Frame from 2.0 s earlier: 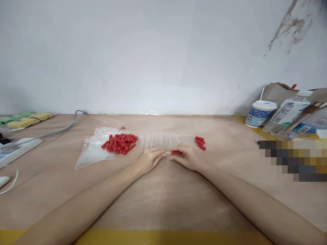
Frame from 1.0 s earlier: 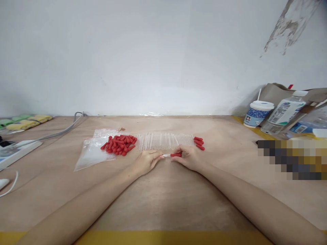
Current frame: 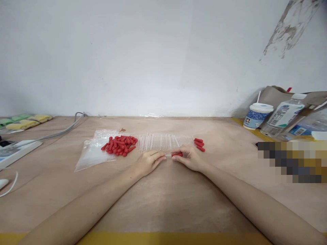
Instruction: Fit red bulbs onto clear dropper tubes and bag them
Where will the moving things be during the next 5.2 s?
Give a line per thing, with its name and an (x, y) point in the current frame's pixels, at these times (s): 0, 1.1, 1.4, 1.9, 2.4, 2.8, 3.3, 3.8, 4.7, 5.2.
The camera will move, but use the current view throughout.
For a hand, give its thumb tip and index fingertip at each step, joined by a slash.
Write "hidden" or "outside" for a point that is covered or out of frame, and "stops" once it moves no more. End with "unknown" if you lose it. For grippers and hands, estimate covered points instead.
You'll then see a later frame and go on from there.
red rubber bulb: (176, 154) (208, 131) (199, 136) stops
clear dropper tube: (167, 155) (208, 143) hidden hidden hidden hidden (205, 146) stops
red rubber bulb: hidden hidden hidden hidden (201, 138) (201, 140) (182, 144) (175, 155) (173, 159) (173, 160)
clear dropper tube: hidden hidden hidden hidden hidden hidden (164, 152) (165, 155) (166, 158) (166, 159)
left hand: (164, 159)/(166, 155) (164, 156)/(165, 148) (163, 156)/(165, 148) (165, 150)/(164, 150) (180, 140)/(174, 139) (180, 140)/(175, 140) (156, 155)/(157, 156) (153, 157)/(162, 153) (154, 159)/(166, 156) (157, 161)/(167, 156)
right hand: (173, 158)/(170, 154) (205, 133)/(206, 132) (201, 134)/(202, 133) (199, 138)/(201, 138) (199, 137)/(199, 139) (195, 140)/(197, 141) (182, 146)/(178, 144) (173, 157)/(167, 154) (173, 160)/(170, 161) (171, 162)/(171, 162)

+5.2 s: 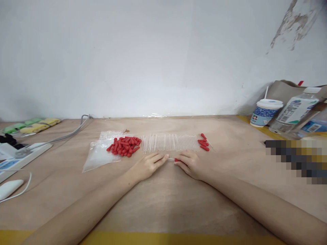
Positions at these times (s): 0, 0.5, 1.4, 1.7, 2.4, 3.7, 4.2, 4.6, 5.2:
red rubber bulb: (177, 160) (180, 155) (179, 155) (183, 145) (213, 131) (206, 135) stops
clear dropper tube: (170, 159) (170, 155) (170, 155) (174, 150) (212, 141) hidden hidden hidden hidden
red rubber bulb: (202, 141) (202, 141) (202, 141) (202, 141) (202, 141) (182, 146) (181, 150) (180, 150) (181, 154)
clear dropper tube: hidden hidden hidden hidden hidden hidden (168, 134) (171, 151) (172, 154)
left hand: (161, 161)/(171, 156) (165, 157)/(168, 153) (168, 157)/(172, 154) (167, 157)/(170, 148) (167, 155)/(170, 152) (167, 139)/(161, 138) (165, 137)/(163, 138) (164, 154)/(170, 151) (166, 156)/(173, 153)
right hand: (176, 162)/(175, 162) (179, 156)/(177, 157) (176, 158)/(174, 155) (180, 146)/(183, 142) (206, 132)/(209, 134) (181, 148)/(180, 147) (182, 151)/(178, 152) (182, 152)/(179, 152) (179, 154)/(176, 155)

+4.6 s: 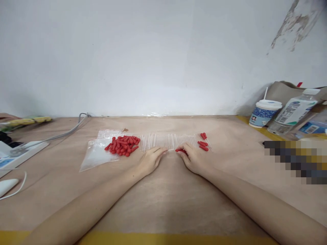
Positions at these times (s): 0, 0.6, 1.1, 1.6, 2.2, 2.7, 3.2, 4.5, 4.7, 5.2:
red rubber bulb: (179, 150) (180, 154) (179, 157) (177, 159) (179, 154) (178, 157) (178, 155) (210, 129) (209, 131) (211, 137)
clear dropper tube: (170, 150) (170, 154) (171, 157) (172, 158) (169, 154) (169, 158) (169, 156) (214, 141) (212, 142) (215, 145)
left hand: (163, 153)/(169, 150) (165, 156)/(172, 153) (164, 157)/(173, 154) (166, 159)/(172, 156) (165, 156)/(168, 153) (167, 159)/(171, 156) (168, 157)/(171, 154) (166, 154)/(169, 149) stops
right hand: (181, 151)/(178, 152) (178, 153)/(175, 155) (178, 157)/(175, 157) (176, 159)/(175, 160) (178, 154)/(175, 155) (175, 158)/(173, 159) (177, 156)/(175, 153) (207, 125)/(210, 126) (207, 132)/(208, 132) (210, 131)/(211, 134)

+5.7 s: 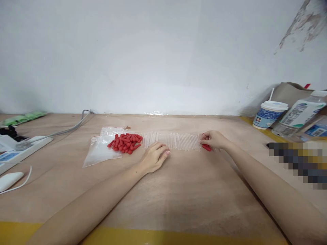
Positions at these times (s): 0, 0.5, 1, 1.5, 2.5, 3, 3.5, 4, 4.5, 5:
red rubber bulb: (206, 141) (206, 139) (197, 135) (187, 154) (184, 150) (183, 152) (183, 155) (183, 151) (181, 157) (180, 156)
clear dropper tube: hidden hidden hidden hidden (173, 148) (174, 151) (174, 154) (173, 151) (172, 157) (172, 156)
left hand: (168, 152)/(170, 151) (168, 152)/(170, 152) (164, 143)/(164, 143) (178, 138)/(171, 137) (167, 152)/(172, 149) (166, 153)/(174, 150) (165, 155)/(176, 153) (167, 155)/(173, 151) (168, 158)/(174, 155) (170, 158)/(175, 155)
right hand: (201, 142)/(203, 144) (202, 139)/(203, 141) (191, 136)/(192, 134) (184, 154)/(183, 150) (183, 153)/(179, 149) (183, 154)/(179, 154) (183, 157)/(178, 157) (182, 153)/(179, 150) (180, 158)/(178, 159) (179, 158)/(174, 158)

